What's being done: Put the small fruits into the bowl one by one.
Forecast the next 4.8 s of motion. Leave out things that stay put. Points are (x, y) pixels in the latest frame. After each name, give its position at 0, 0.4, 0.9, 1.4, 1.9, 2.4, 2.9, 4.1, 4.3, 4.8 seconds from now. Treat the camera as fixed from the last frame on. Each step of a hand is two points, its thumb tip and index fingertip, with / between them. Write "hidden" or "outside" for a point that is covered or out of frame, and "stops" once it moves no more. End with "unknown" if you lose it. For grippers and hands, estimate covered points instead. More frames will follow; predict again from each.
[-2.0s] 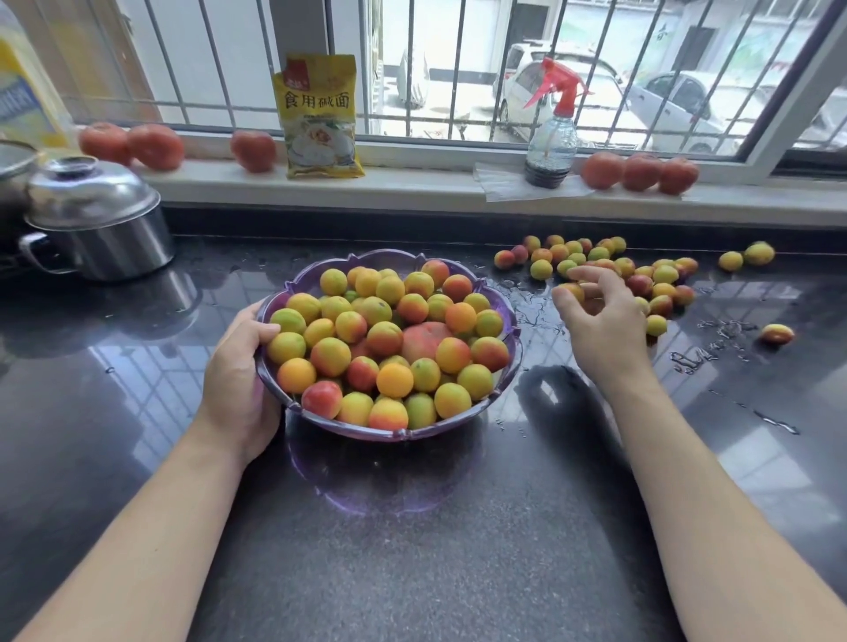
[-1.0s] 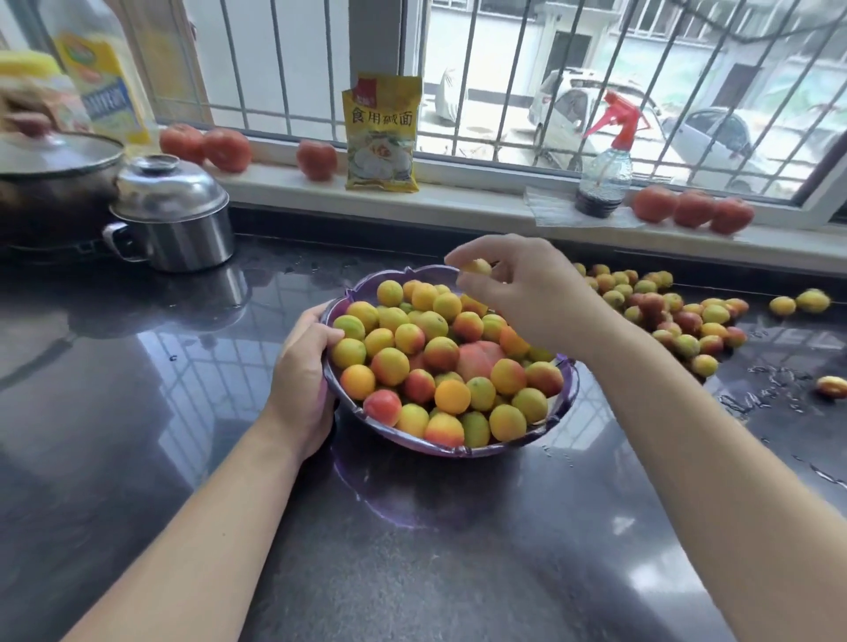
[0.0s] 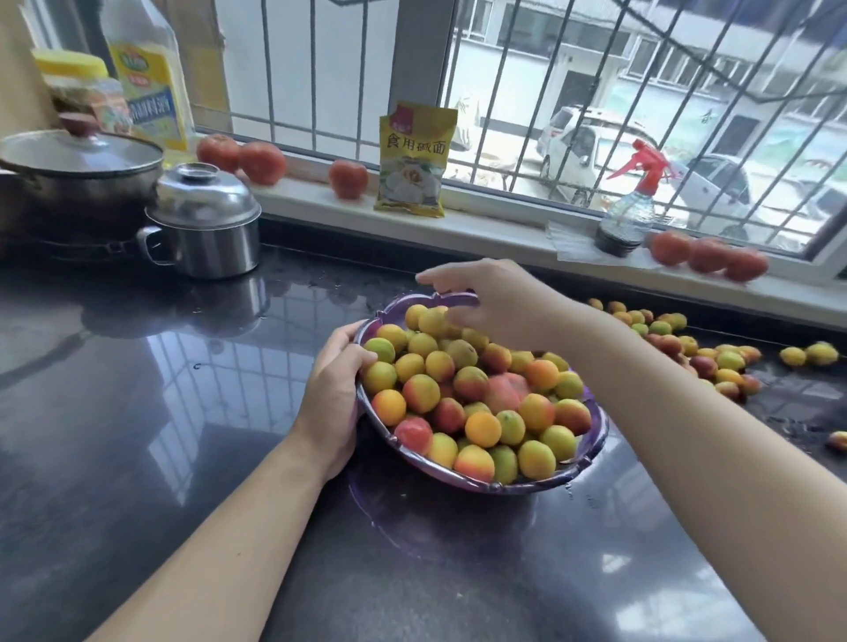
small yellow-red apricot: (572, 320) (572, 320) (551, 297) (522, 267) (482, 308) (485, 312) stops
right hand: (450, 310)/(418, 278) (599, 341)/(578, 321) (557, 337)/(556, 313) (520, 267)/(509, 251) (485, 301)/(469, 299) (489, 306)/(476, 305) (479, 310)/(467, 304) (622, 351)/(622, 336) (599, 340)/(615, 331) (606, 333)/(618, 326)

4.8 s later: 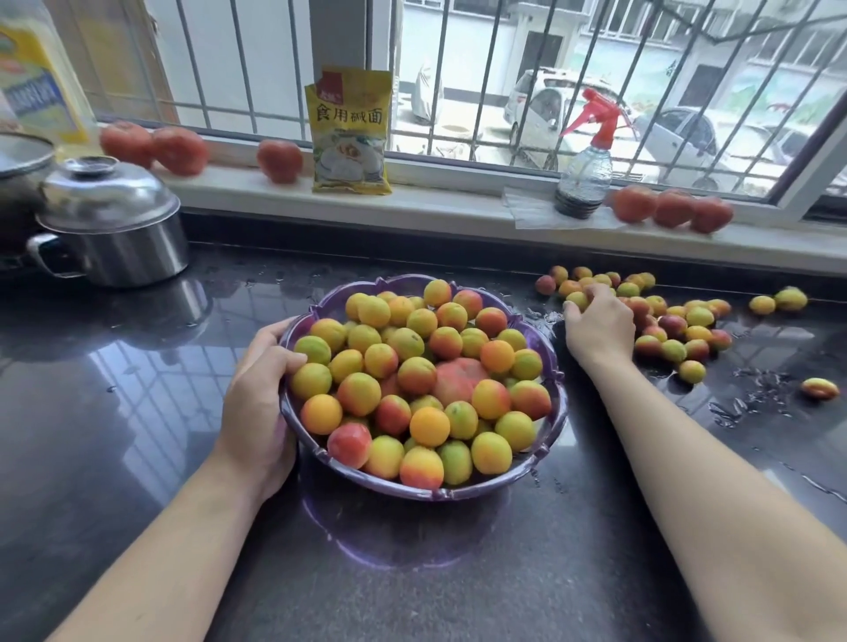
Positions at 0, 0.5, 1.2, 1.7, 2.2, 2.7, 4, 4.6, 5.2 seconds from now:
yellow apricot with pink blush: (576, 302) (558, 251) (390, 436) stops
small red-green apricot: (647, 347) (647, 347) (647, 347) (647, 347) hidden hidden (526, 338) (447, 354) (448, 356)
yellow apricot with red patch: (691, 372) (691, 372) (691, 372) (691, 372) (691, 372) (691, 372) (691, 372) (691, 372) (664, 356)
right hand: (571, 301)/(583, 293) (544, 257)/(544, 237) (381, 436)/(378, 415) (451, 352)/(442, 344) (636, 371)/(639, 340) (641, 365)/(651, 349) (525, 348)/(531, 325) (444, 349)/(448, 331) (654, 365)/(647, 345)

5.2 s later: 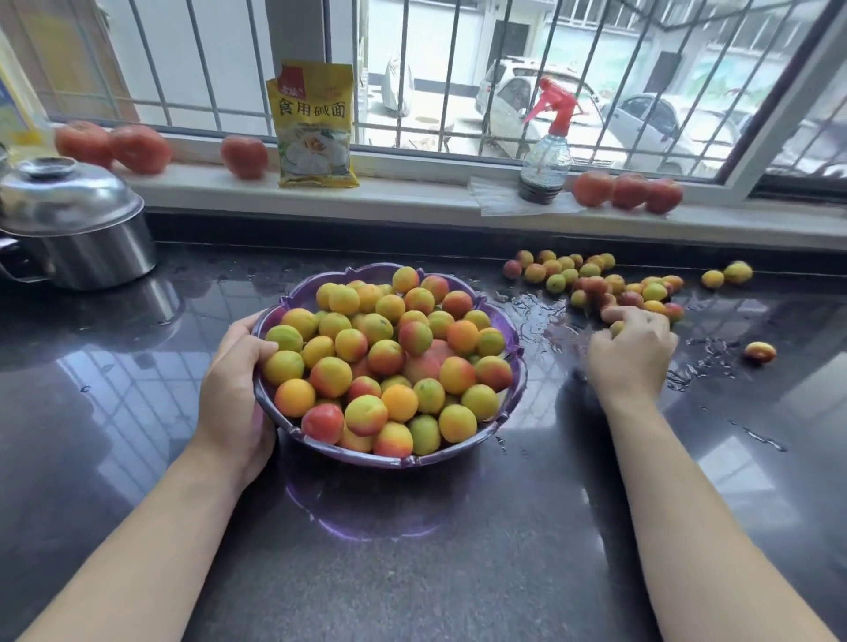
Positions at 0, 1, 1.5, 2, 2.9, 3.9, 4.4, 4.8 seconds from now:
yellow apricot with red patch: (618, 328) (557, 289) (448, 320) (396, 332) (367, 352) (373, 361) stops
right hand: (610, 337)/(604, 319) (548, 281)/(547, 276) (453, 345)/(438, 298) (416, 325)/(394, 316) (370, 366)/(345, 336) (585, 340)/(572, 331) (596, 340)/(605, 318) (597, 330)/(611, 326)

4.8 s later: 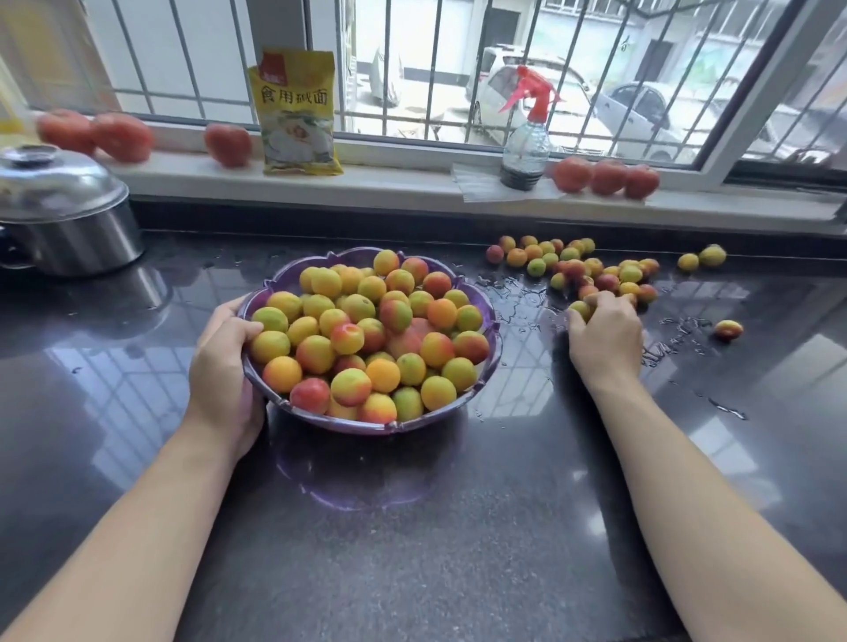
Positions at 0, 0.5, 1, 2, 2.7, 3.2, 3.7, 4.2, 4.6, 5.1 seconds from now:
purple plastic bowl: (371, 340) (377, 342) (376, 343) (387, 339) stops
small green apricot: (578, 311) (488, 272) (391, 341) (406, 337) stops
small red and yellow-green apricot: (616, 302) (616, 302) (616, 302) hidden hidden (548, 250) (355, 272) (307, 307) stops
left hand: (256, 325)/(271, 297) (259, 328)/(274, 300) (262, 329)/(274, 300) (258, 321)/(275, 311) (260, 317)/(271, 306) (261, 320)/(275, 308) (254, 312)/(275, 302) stops
right hand: (574, 310)/(588, 307) (486, 277)/(472, 244) (406, 346)/(370, 336) (609, 322)/(609, 299) (597, 304)/(614, 299) (531, 250)/(535, 231) (359, 281)/(342, 254) (295, 309)/(286, 289) (357, 252)/(345, 228) (511, 280)/(493, 260)

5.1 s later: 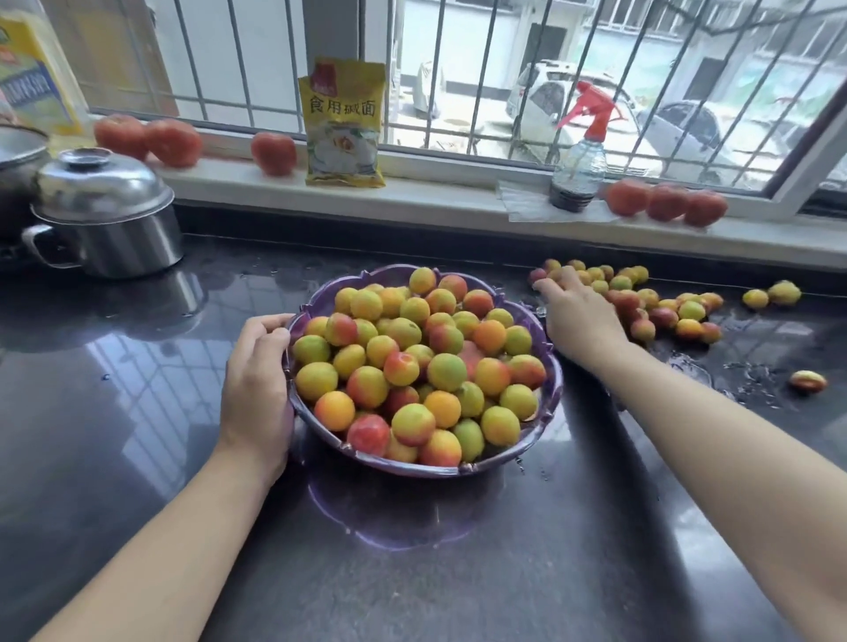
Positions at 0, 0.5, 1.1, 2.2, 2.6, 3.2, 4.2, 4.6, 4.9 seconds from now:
small dark red-green apricot: (537, 277) (516, 264) (476, 242) (377, 320) stops
small green apricot: (585, 295) (585, 295) (585, 295) (585, 295) (585, 295) (585, 295) (584, 300) (531, 241) (447, 268)
right hand: (557, 308)/(539, 285) (541, 284)/(534, 270) (476, 235)/(462, 210) (380, 321)/(362, 305) (441, 254)/(428, 233) (584, 313)/(587, 280) (584, 304)/(598, 287) (525, 246)/(530, 225) (442, 262)/(430, 252)

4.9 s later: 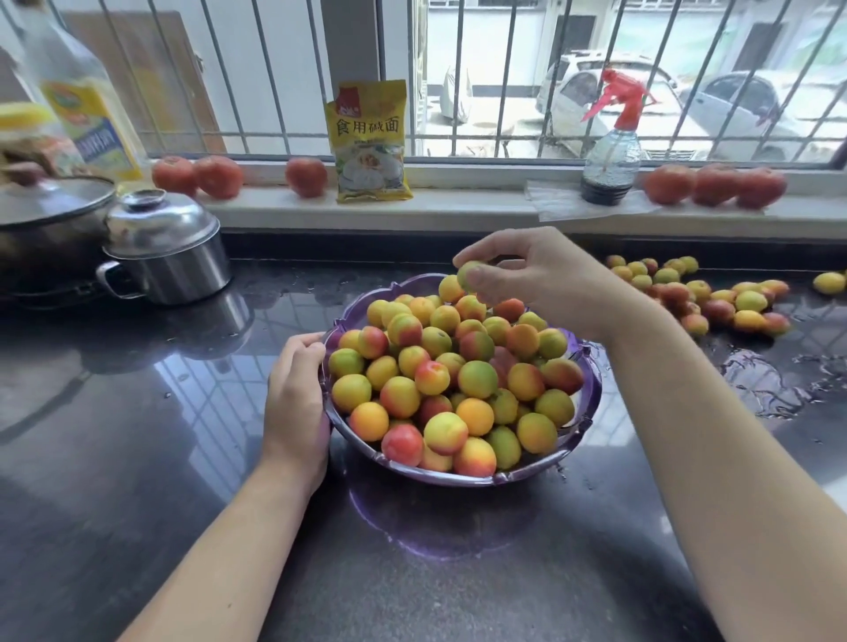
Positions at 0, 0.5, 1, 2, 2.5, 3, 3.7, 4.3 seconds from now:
small green apricot: (472, 275) (428, 292) (422, 308) (445, 301) stops
small red-orange apricot: (585, 266) (585, 266) (585, 266) hidden hidden (515, 227) (476, 292) (480, 296)
left hand: (321, 346)/(340, 340) (321, 346)/(342, 342) (324, 349)/(345, 341) (339, 312)/(374, 303) (345, 313)/(373, 302) (345, 312)/(377, 307) stops
right hand: (466, 269)/(455, 260) (433, 292)/(420, 264) (420, 305)/(406, 296) (581, 256)/(602, 251) (579, 265)/(592, 258) (513, 236)/(501, 213) (477, 294)/(467, 279) (490, 264)/(482, 257)

